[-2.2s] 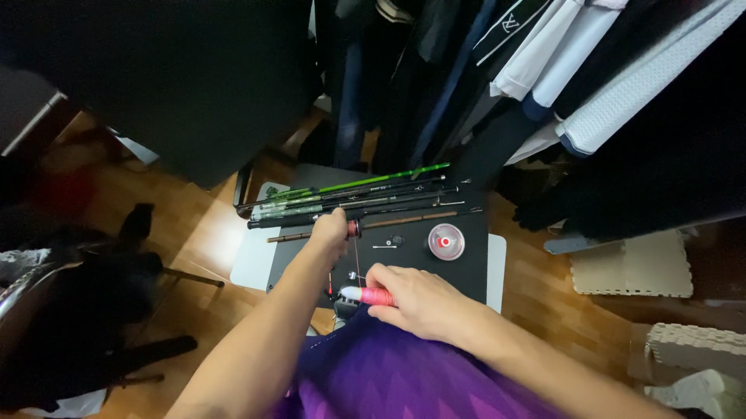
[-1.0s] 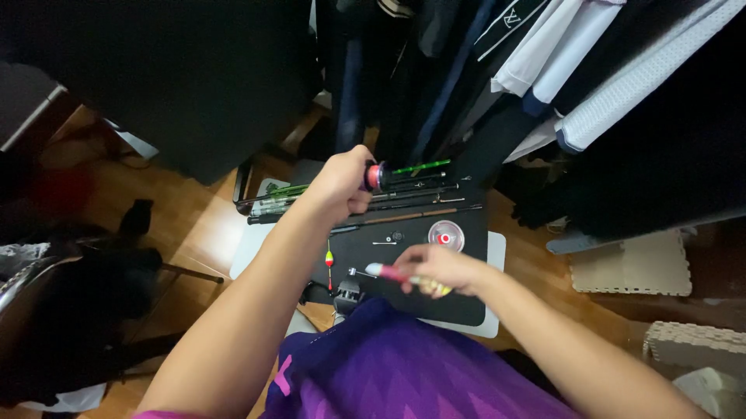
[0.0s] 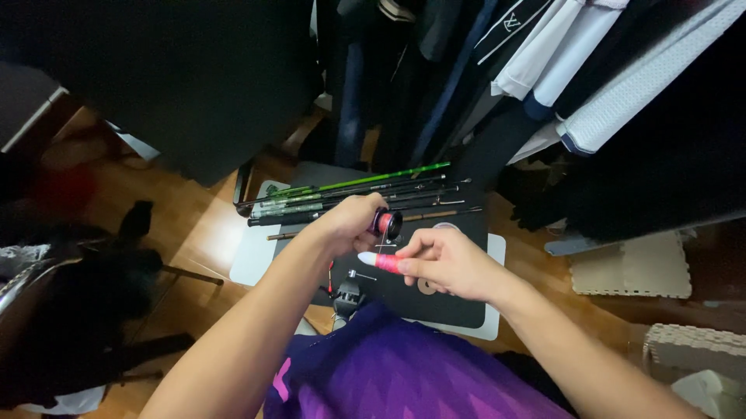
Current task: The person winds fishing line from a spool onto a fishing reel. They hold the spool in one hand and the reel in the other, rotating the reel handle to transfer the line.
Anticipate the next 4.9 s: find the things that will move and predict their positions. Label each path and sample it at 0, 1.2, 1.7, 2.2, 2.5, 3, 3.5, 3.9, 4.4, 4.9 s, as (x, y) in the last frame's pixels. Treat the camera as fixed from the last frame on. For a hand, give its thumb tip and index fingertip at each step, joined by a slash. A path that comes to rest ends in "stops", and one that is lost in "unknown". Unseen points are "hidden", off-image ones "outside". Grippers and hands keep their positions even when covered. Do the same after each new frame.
dark reel spool with red line: (386, 222) (386, 218) (374, 193) (369, 186) (370, 188) (370, 185) (363, 183) (346, 154) (341, 110) (344, 195)
white and yellow pen wound with pink line: (403, 268) (405, 274) (397, 282) (397, 281) (401, 285) (410, 293) (402, 279) (409, 295) (436, 315) (495, 249)
left hand: (384, 205)/(378, 222) (382, 193)/(389, 201) (366, 169)/(374, 176) (363, 164)/(370, 174) (365, 166)/(366, 178) (364, 164)/(367, 175) (357, 162)/(356, 175) (334, 135)/(345, 143) (331, 77)/(339, 91) (351, 159)/(356, 175)
right hand: (403, 264)/(401, 263) (392, 283)/(399, 270) (388, 291)/(397, 282) (390, 292)/(395, 290) (389, 285)/(396, 287) (390, 283)/(404, 291) (391, 275)/(396, 285) (402, 303)/(406, 299) (421, 315)/(445, 327) (492, 247)/(492, 255)

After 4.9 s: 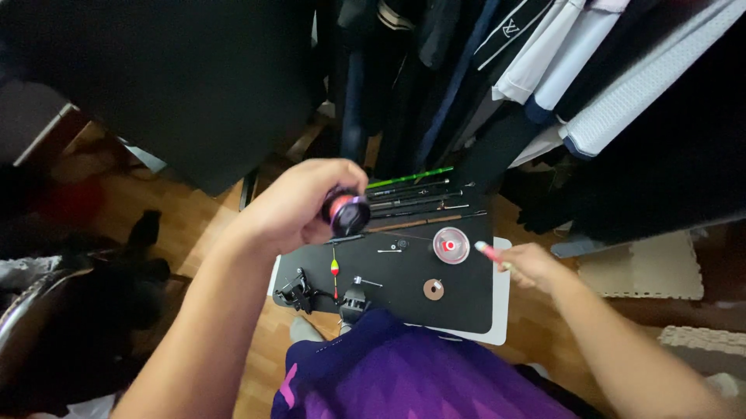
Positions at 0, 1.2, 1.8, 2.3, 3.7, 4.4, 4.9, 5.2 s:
dark reel spool with red line: (345, 211) (351, 211) (322, 92) (374, 131) (399, 286) (383, 294) (379, 203) (372, 152)
white and yellow pen wound with pink line: (500, 258) (452, 300) (406, 315) (464, 259) (496, 150) (515, 140) (425, 318) (418, 313)
left hand: (351, 176)/(357, 191) (340, 190)/(349, 209) (307, 71)/(314, 94) (373, 102)/(375, 119) (407, 261)/(393, 288) (391, 279)/(380, 295) (381, 189)/(377, 199) (373, 136)/(369, 150)
right hand: (497, 256)/(497, 264) (445, 305)/(425, 293) (403, 314)/(398, 317) (457, 248)/(454, 258) (494, 132)/(481, 150) (501, 135)/(498, 144) (391, 348)/(398, 337) (389, 332)/(391, 332)

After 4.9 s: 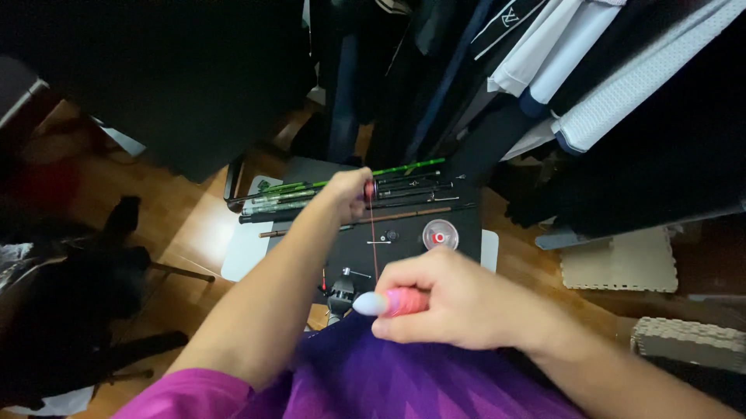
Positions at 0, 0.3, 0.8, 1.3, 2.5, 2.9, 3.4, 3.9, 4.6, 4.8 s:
dark reel spool with red line: (369, 191) (364, 138) (385, 127) (379, 246) (413, 227) (408, 216) (410, 213) (395, 256) (350, 280) (338, 278)
white and yellow pen wound with pink line: (417, 303) (409, 299) (445, 257) (517, 168) (487, 192) (457, 212) (461, 217) (439, 230) (483, 221) (497, 215)
left hand: (372, 177)/(368, 187) (366, 122)/(361, 136) (391, 105)/(373, 123) (389, 218)/(380, 234) (420, 194)/(415, 208) (401, 187)/(400, 202) (408, 184)/(413, 199) (396, 226)/(392, 237) (357, 256)/(349, 264) (341, 256)/(334, 268)
right hand: (382, 333)/(390, 322) (380, 318)/(382, 319) (429, 242)/(429, 254) (497, 150)/(502, 160) (465, 179)/(468, 185) (419, 221)/(422, 225) (436, 210)/(438, 221) (412, 228)/(425, 236) (461, 219)/(458, 219) (476, 213)/(478, 210)

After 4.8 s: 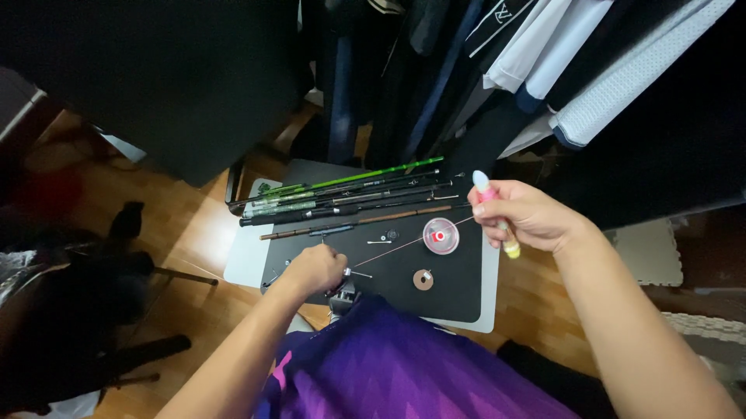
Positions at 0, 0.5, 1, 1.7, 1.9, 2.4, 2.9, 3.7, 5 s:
dark reel spool with red line: (338, 279) (327, 250) (319, 215) (346, 156) (357, 195) (359, 246) (357, 174) (381, 255) (388, 261)
white and yellow pen wound with pink line: (495, 213) (493, 213) (466, 264) (443, 269) (478, 226) (495, 205) (431, 280) (480, 215) (420, 271)
left hand: (341, 257)/(334, 269) (319, 229)/(314, 242) (300, 195)/(299, 202) (342, 135)/(338, 154) (362, 167)/(354, 189) (359, 240)/(353, 241) (351, 161)/(354, 174) (387, 234)/(380, 252) (386, 236)/(380, 246)
right hand: (474, 212)/(476, 208) (459, 219)/(450, 214) (433, 277)/(442, 284) (418, 270)/(418, 274) (452, 220)/(457, 227) (465, 196)/(467, 202) (400, 282)/(405, 286) (455, 197)/(457, 202) (397, 257)/(405, 267)

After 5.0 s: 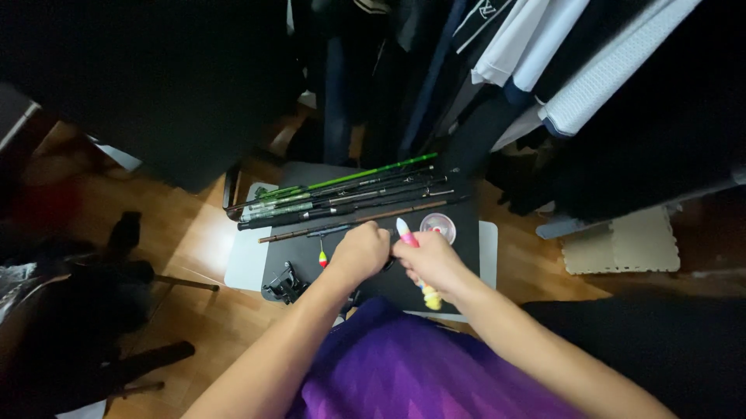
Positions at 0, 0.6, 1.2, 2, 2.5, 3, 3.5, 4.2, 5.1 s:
dark reel spool with red line: (386, 256) (365, 243) (348, 236) (350, 238) (344, 227) (385, 294) (368, 285) (373, 277) (368, 303)
white and yellow pen wound with pink line: (417, 262) (392, 274) (377, 295) (383, 309) (393, 303) (436, 284) (440, 304) (394, 312) (395, 290)
left hand: (382, 231)/(377, 242) (350, 231)/(363, 238) (339, 223)/(342, 236) (342, 219)/(346, 236) (331, 202)/(345, 215) (390, 270)/(393, 285) (368, 262)/(373, 279) (365, 260)/(374, 277) (368, 274)/(379, 288)
right hand: (394, 250)/(402, 260) (373, 281)/(382, 271) (363, 308)/(365, 288) (363, 316)/(368, 304) (379, 312)/(378, 300) (421, 272)/(433, 281) (423, 298)/(431, 300) (376, 309)/(379, 316) (395, 274)/(400, 295)

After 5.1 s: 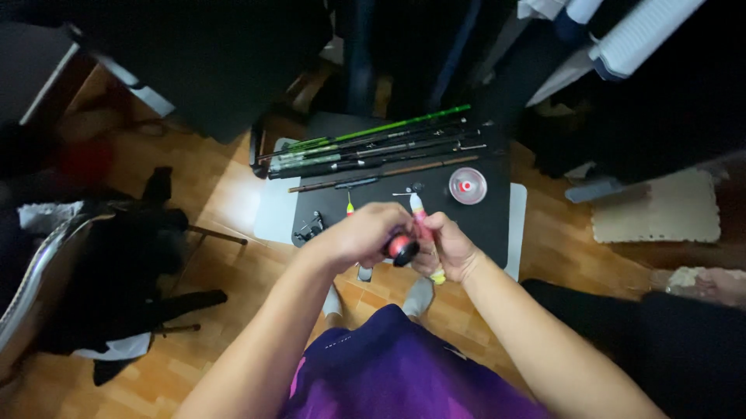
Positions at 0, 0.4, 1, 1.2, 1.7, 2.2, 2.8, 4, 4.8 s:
dark reel spool with red line: (401, 248) (364, 260) (338, 197) (328, 178) (365, 200) (356, 206) (348, 211) (358, 167) (360, 224)
white and yellow pen wound with pink line: (427, 239) (406, 215) (376, 229) (383, 227) (413, 196) (397, 218) (409, 224) (411, 266) (473, 196)
left hand: (401, 218)/(412, 233) (364, 230)/(358, 241) (319, 186)/(334, 198) (311, 167)/(319, 180) (354, 174)/(365, 189) (363, 195)/(358, 200) (334, 186)/(332, 195) (347, 154)/(353, 162) (375, 195)/(378, 215)
right hand: (427, 222)/(432, 245) (379, 213)/(389, 216) (352, 228)/(359, 227) (360, 213)/(363, 227) (402, 168)/(398, 183) (368, 220)/(381, 217) (396, 244)/(403, 236) (394, 287)/(382, 278) (460, 178)/(461, 188)

